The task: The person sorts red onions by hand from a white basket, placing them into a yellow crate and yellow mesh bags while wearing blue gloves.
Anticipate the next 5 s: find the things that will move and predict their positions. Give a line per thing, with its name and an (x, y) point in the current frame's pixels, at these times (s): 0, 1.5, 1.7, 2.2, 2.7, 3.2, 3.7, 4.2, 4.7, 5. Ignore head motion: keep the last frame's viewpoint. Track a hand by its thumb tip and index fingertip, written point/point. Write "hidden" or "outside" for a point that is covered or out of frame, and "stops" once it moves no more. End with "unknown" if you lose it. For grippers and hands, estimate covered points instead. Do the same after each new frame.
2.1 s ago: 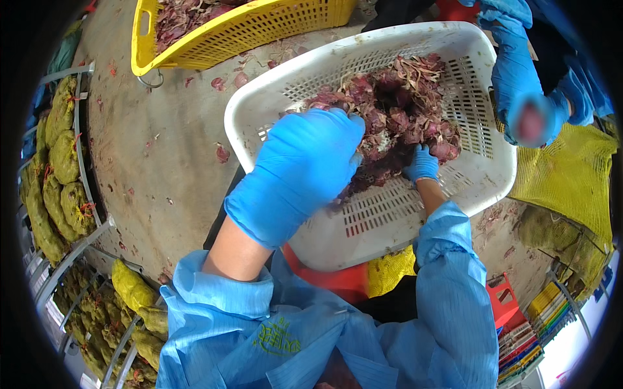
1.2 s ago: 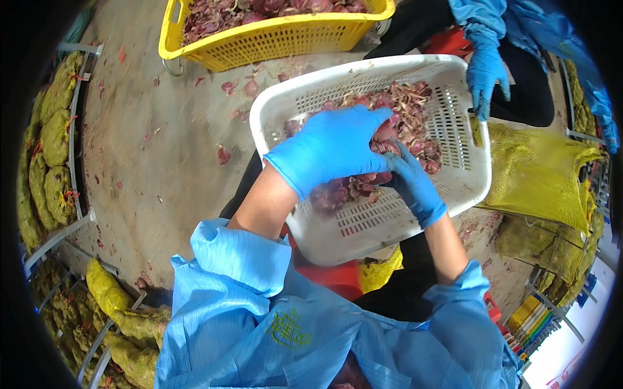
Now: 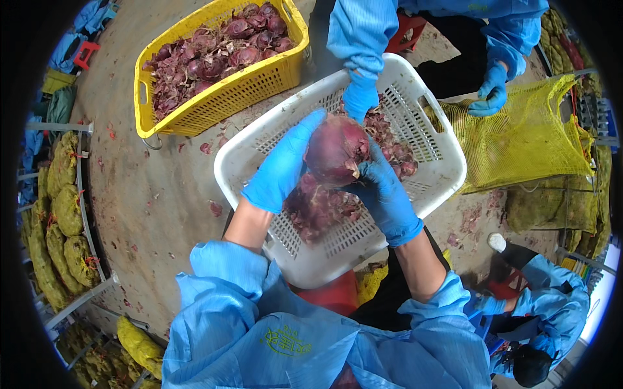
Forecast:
large red onion: (337, 150) (335, 144) (330, 141) (178, 87) hidden hidden hidden hidden hidden hidden
red onion: hidden hidden hidden hidden hidden (313, 179) (351, 202) (314, 226) (326, 245) (329, 248)
left hand: (316, 113)/(332, 113) (340, 161)/(329, 120) (336, 151)/(334, 122) (172, 104)/(186, 91) (313, 178)/(309, 159) (319, 181)/(311, 177) (335, 174)/(357, 181) (295, 210)/(327, 209) (304, 226)/(322, 211) (323, 234)/(332, 220)
right hand: (362, 164)/(353, 132) (347, 158)/(348, 129) (347, 155)/(350, 127) (346, 174)/(336, 156) (380, 198)/(387, 180) (395, 212)/(402, 194) (364, 219)/(370, 172) (356, 201)/(360, 182) (331, 272)/(330, 227) (327, 275)/(323, 223)

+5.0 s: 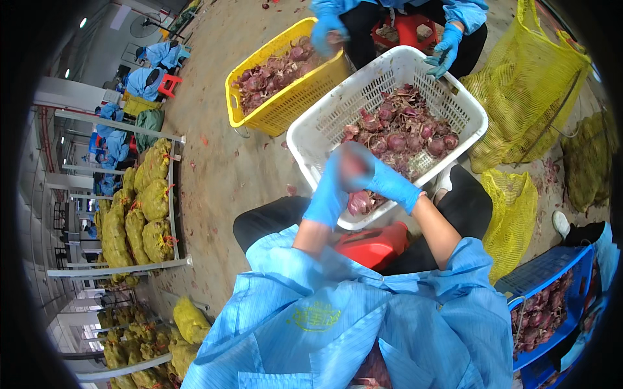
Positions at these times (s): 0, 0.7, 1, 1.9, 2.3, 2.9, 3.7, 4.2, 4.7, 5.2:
white plastic basket: (387, 134) (387, 134) (387, 134) (387, 134) (387, 134) (387, 134) (387, 134) (393, 140) (388, 139) (386, 147)
red onion: (354, 163) (359, 149) (266, 104) hidden hidden hidden hidden hidden hidden hidden
red onion with papery skin: hidden hidden hidden (396, 142) (394, 148) (371, 137) (423, 132) hidden hidden hidden
left hand: (345, 145)/(358, 147) (363, 154)/(364, 147) (260, 103)/(270, 103) (392, 151)/(393, 133) (395, 150)/(395, 141) (364, 137)/(366, 118) (380, 154)/(378, 144) (398, 207)/(398, 202) (402, 208)/(400, 194) (354, 168)/(351, 170)
right hand: (350, 180)/(350, 146) (356, 180)/(366, 141) (366, 179)/(371, 160) (397, 147)/(399, 123) (402, 150)/(403, 125) (376, 136)/(376, 122) (435, 128)/(423, 125) unknown

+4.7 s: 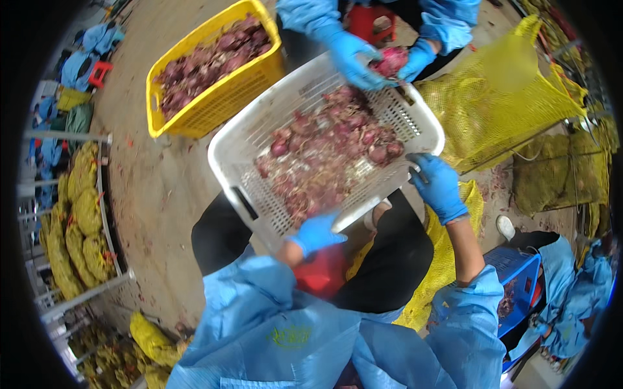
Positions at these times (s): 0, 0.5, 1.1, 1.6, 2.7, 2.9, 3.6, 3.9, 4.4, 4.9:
red onion with loose skin: hidden hidden (331, 142) (282, 152) (272, 133) (282, 134) (304, 164) (279, 138) (280, 132) (266, 129)
left hand: (343, 235)/(340, 216) (288, 199)/(284, 201) (266, 190)/(265, 184) (272, 171)/(259, 118) (273, 128)/(281, 114) (289, 146)/(286, 112) (301, 182)/(303, 127) (276, 155)/(291, 110) (291, 146)/(272, 108) (245, 116)/(265, 110)
right hand: (412, 170)/(413, 155) (337, 165)/(340, 156) (321, 147)/(331, 140) (297, 131)/(288, 143) (331, 142)/(330, 135) (317, 136)/(320, 112) (321, 123)/(316, 123) (367, 114)/(362, 110) (301, 133)/(305, 128) (329, 123)/(329, 122)

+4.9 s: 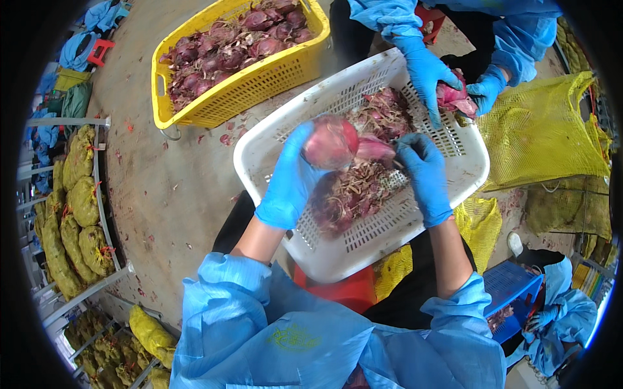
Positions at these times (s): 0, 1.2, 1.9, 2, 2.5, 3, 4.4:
red onion with loose skin: (330, 143) (344, 163) (342, 151) (339, 150) (339, 152) (352, 167) hidden
left hand: (306, 125)/(325, 116) (338, 146)/(349, 137) (336, 143)/(339, 123) (324, 137)/(338, 123) (309, 140)/(342, 126) (334, 161)/(351, 138) (394, 157)/(402, 155)
right hand: (400, 145)/(398, 143) (375, 173)/(372, 167) (368, 168)/(370, 172) (372, 168)/(378, 170) (423, 142)/(430, 144) (385, 149)/(378, 144) unknown

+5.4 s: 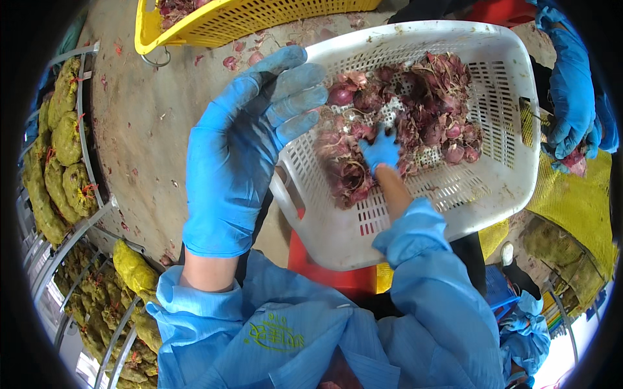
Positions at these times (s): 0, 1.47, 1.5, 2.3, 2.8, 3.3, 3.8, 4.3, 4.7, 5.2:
glossy red onion: hidden (408, 140) (419, 155) (479, 192) hidden hidden hidden hidden hidden hidden
dark red onion: hidden hidden hidden hidden hidden hidden (382, 90) (386, 108) hidden hidden
left hand: (244, 78)/(289, 56) (387, 151)/(388, 84) (399, 169)/(399, 95) (440, 189)/(445, 178) (390, 200)/(399, 178) (399, 206)/(398, 192) (365, 208)/(365, 202) (360, 211)/(359, 205) (372, 207)/(370, 204) (370, 230)/(372, 216)
right hand: (360, 142)/(384, 122) (444, 117)/(401, 99) (457, 124)/(409, 107) (507, 189)/(478, 171) unknown

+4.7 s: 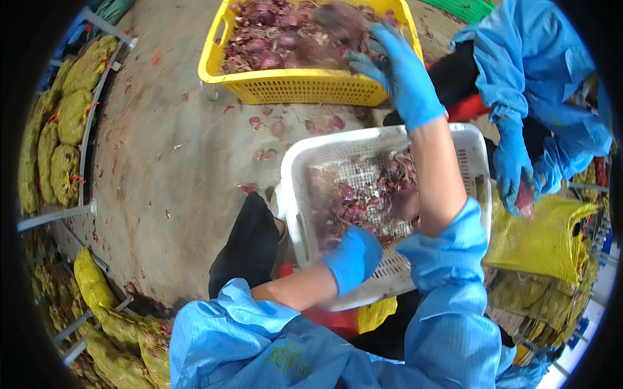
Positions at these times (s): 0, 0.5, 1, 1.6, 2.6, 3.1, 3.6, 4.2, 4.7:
red onion: hidden hidden (387, 215) (414, 219) hidden hidden hidden hidden hidden
red onion: hidden hidden hidden hidden hidden (386, 214) (399, 282) (394, 307) (385, 302)
left hand: (363, 255)/(361, 254) (362, 271)/(364, 260) (364, 276)/(370, 257) (417, 246)/(422, 192) (417, 168)/(408, 156) (416, 190)/(412, 178) (407, 269)/(411, 253) (389, 318)/(401, 282) (385, 306)/(387, 275)
right hand: (379, 30)/(376, 25) (400, 212)/(409, 200) (380, 213)/(393, 209) (426, 219)/(417, 195) (412, 220)/(421, 215) (382, 213)/(383, 204) (407, 290)/(428, 269) (414, 314)/(417, 298) (391, 316)/(405, 299)

